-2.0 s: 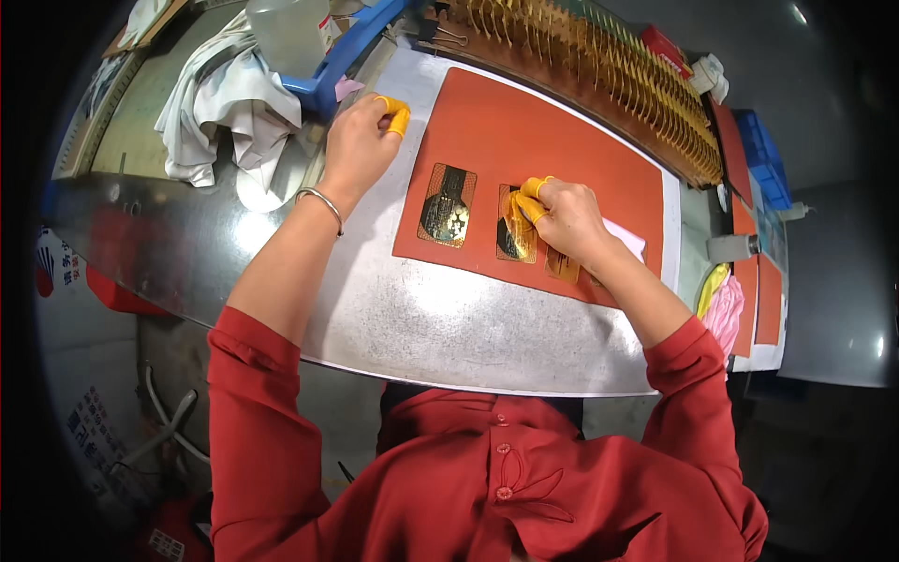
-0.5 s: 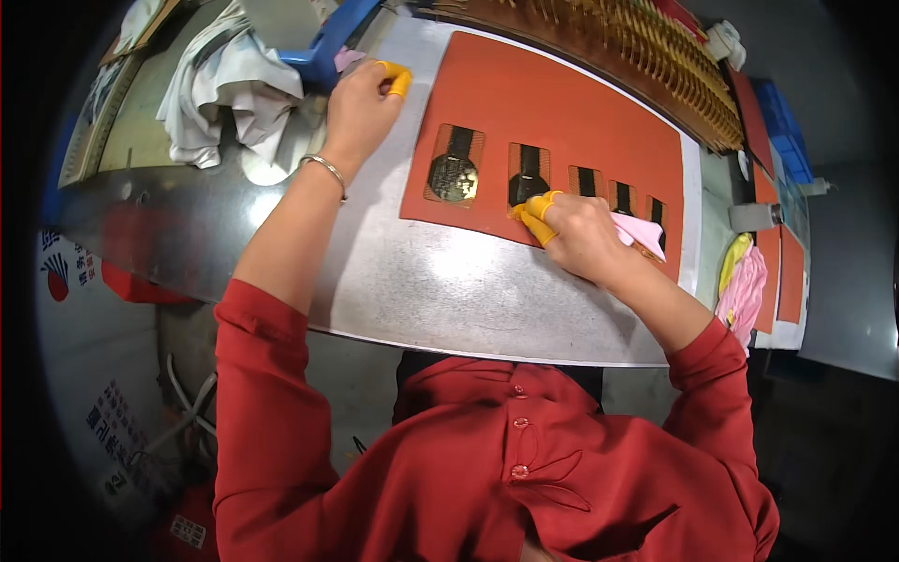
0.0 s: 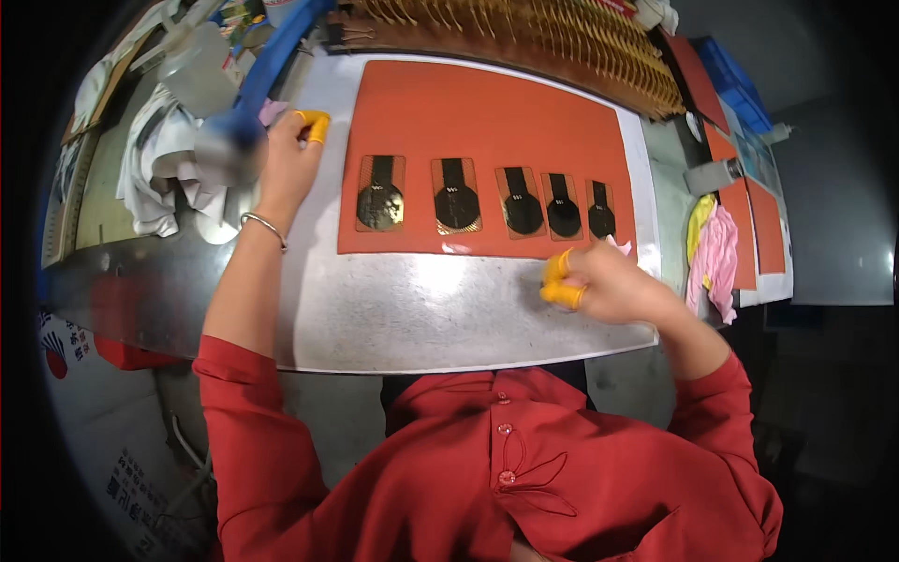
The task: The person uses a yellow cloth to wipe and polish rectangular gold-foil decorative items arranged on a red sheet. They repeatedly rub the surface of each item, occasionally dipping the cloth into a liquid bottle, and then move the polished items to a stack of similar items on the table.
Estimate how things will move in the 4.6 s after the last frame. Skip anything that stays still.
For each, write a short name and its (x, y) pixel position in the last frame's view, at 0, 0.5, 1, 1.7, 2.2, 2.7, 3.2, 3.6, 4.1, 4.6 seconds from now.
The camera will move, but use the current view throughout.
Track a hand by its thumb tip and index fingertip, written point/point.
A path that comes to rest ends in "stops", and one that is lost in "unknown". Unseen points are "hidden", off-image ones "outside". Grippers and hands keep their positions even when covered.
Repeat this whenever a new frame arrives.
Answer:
pink wiping cloth with dark pad end: (615, 249) (624, 260) (620, 244) (658, 240) (642, 246) (627, 252) (612, 258) (611, 249) (610, 259) (611, 232)
left hand: (322, 125)/(320, 118) (313, 130)/(314, 120) (313, 129)/(317, 120) (298, 132)/(296, 121) (502, 236)/(513, 154) (503, 223)/(519, 157) (342, 120)/(337, 99) (351, 125)/(347, 105) (348, 125)/(346, 109) (348, 128)/(346, 115)
right hand: (552, 287)/(556, 283) (528, 224)/(532, 217) (525, 215)/(523, 208) (652, 197)/(652, 198) (740, 167)/(743, 163) (719, 169)/(716, 162) (511, 211)/(517, 205) (520, 201)/(519, 196) (515, 212)/(520, 209) (514, 194)/(517, 189)

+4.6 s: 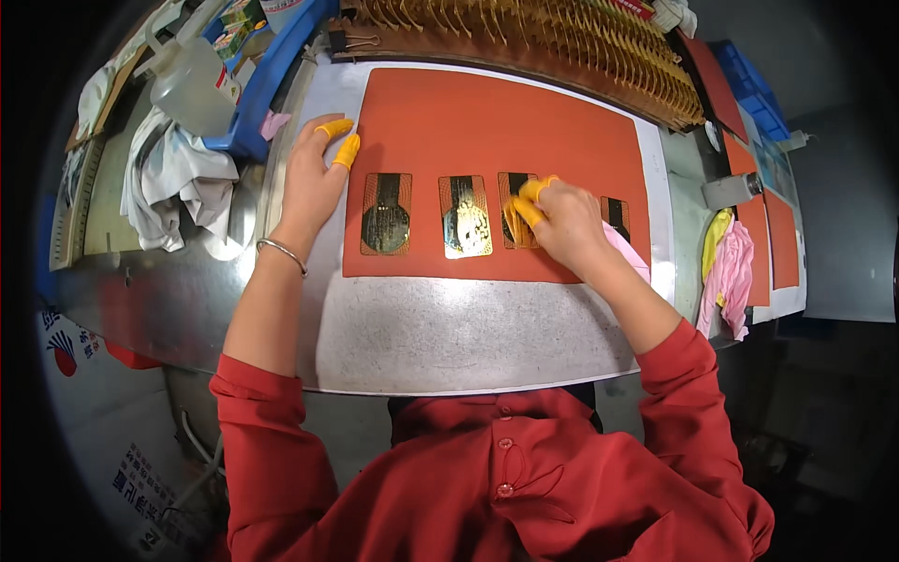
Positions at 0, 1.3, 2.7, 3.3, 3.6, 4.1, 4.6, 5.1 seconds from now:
pink wiping cloth with dark pad end: (624, 250) (383, 50) (641, 223) (624, 253) (622, 235) (622, 217) (620, 199) (623, 213)
left hand: (351, 142)/(349, 128) (212, 96)/(160, 102) (312, 127)/(287, 96) (342, 130)/(329, 106) stops
right hand: (524, 209)/(528, 204) outside (577, 143)/(575, 149) (522, 211)/(526, 205) (521, 187)/(526, 181) (523, 190)/(529, 184) (524, 169)/(524, 163) (531, 216)/(530, 208)

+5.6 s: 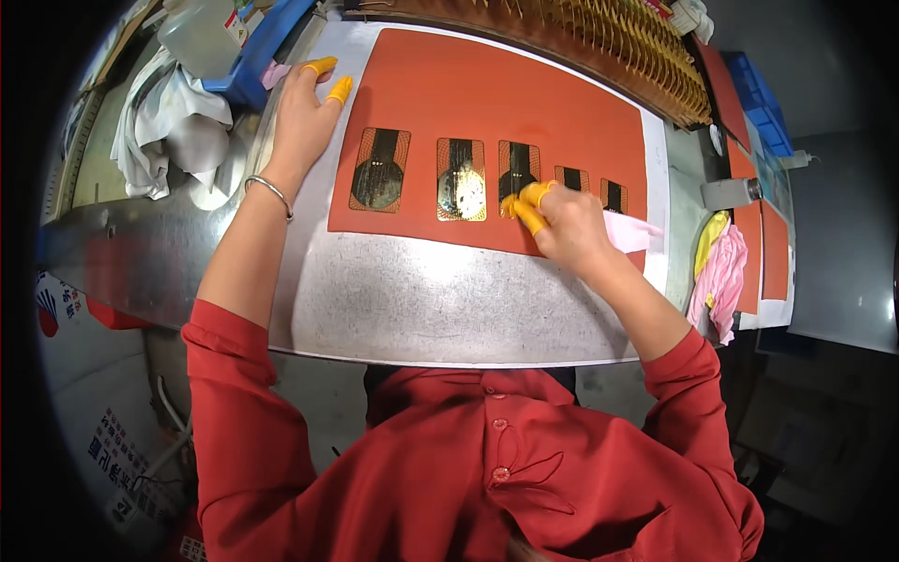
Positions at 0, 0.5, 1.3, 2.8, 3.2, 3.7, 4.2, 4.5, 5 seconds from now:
pink wiping cloth with dark pad end: (627, 232) (624, 230) (629, 209) (622, 228) (640, 283) (643, 283) (642, 270) stops
right hand: (525, 209)/(528, 202) (519, 203)/(523, 197) (535, 200)/(533, 192) (555, 264)/(561, 259) (572, 229)/(576, 219) (576, 225)/(577, 220) (571, 212)/(572, 208) (574, 211)/(573, 208) (571, 231)/(570, 227)

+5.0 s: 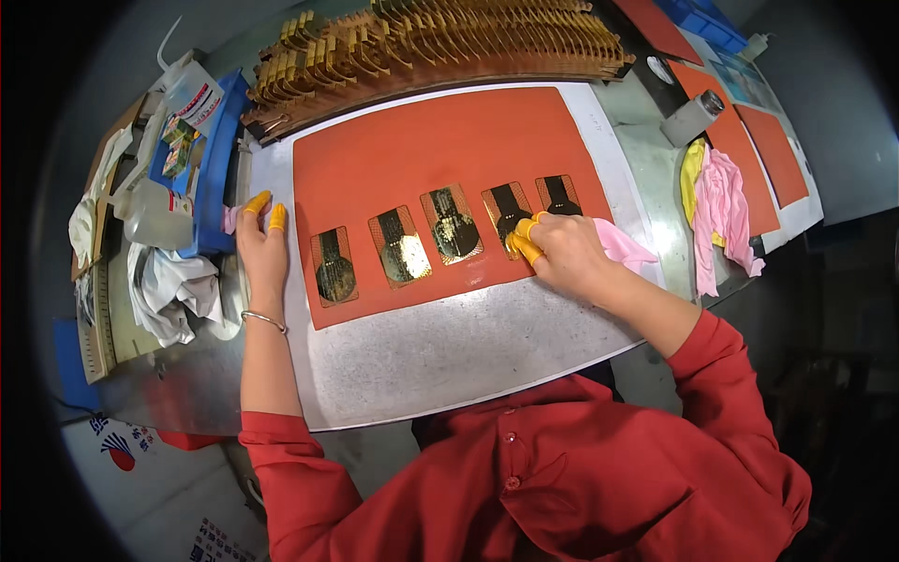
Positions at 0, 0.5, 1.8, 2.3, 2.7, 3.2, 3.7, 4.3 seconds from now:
pink wiping cloth with dark pad end: (618, 246) (603, 206) (623, 226) (630, 237) (616, 216) (624, 214) (628, 219) (614, 195)
right hand: (535, 241)/(532, 237) (523, 215)/(521, 212) (537, 242)/(540, 239) (540, 243)/(544, 240) (532, 216)/(526, 210) (540, 226)/(537, 221) (541, 222)/(537, 217) (518, 187)/(522, 183)

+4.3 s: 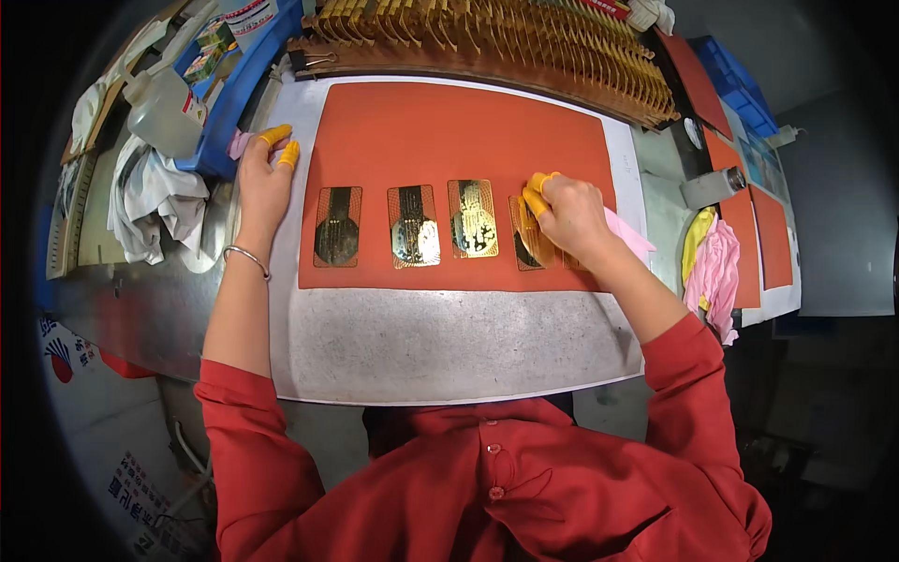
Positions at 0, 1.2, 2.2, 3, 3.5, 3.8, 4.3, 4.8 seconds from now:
pink wiping cloth with dark pad end: (625, 235) (633, 248) (620, 224) (626, 226) (625, 221) (606, 216) (748, 232) (709, 244)
left hand: (288, 149)/(284, 132) (291, 148)/(287, 131) (282, 150)/(280, 132) (286, 148)/(284, 133) (280, 152)/(279, 135) (272, 153)/(272, 135) (267, 154)/(267, 141) (274, 152)/(274, 143)
right hand: (536, 201)/(541, 199) (542, 216)/(542, 212) (541, 204)/(535, 197) (541, 201)/(541, 197) (542, 212)/(536, 206) (525, 235)/(524, 230) (745, 204)/(743, 199) (732, 169)/(732, 163)

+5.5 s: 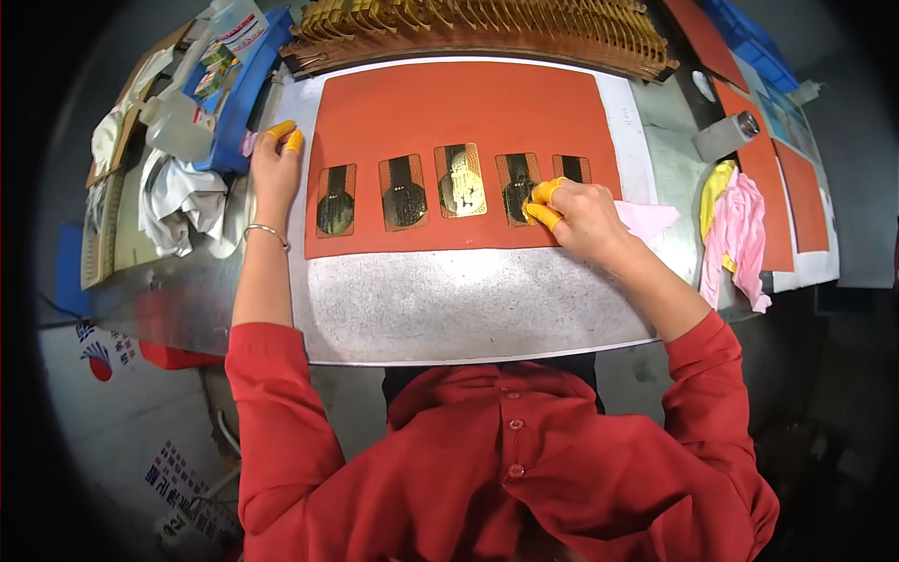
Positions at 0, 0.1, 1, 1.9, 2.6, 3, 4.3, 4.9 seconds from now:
pink wiping cloth with dark pad end: (642, 219) (639, 212) (622, 196) (635, 212) (564, 182) (572, 175) (549, 324) (595, 349)
left hand: (293, 138)/(289, 127) (294, 139)/(291, 127) (297, 144)/(292, 132) (297, 140)/(292, 129) (300, 142)/(293, 131) (304, 139)/(297, 128) (304, 134)/(296, 121) (601, 328)/(609, 272)
right hand: (540, 205)/(544, 198) (538, 188)/(539, 180) (523, 195)/(523, 187) (541, 220)/(541, 213) (459, 209)/(461, 202) (461, 191)/(462, 186) (557, 267)/(552, 271) (618, 283)/(604, 273)

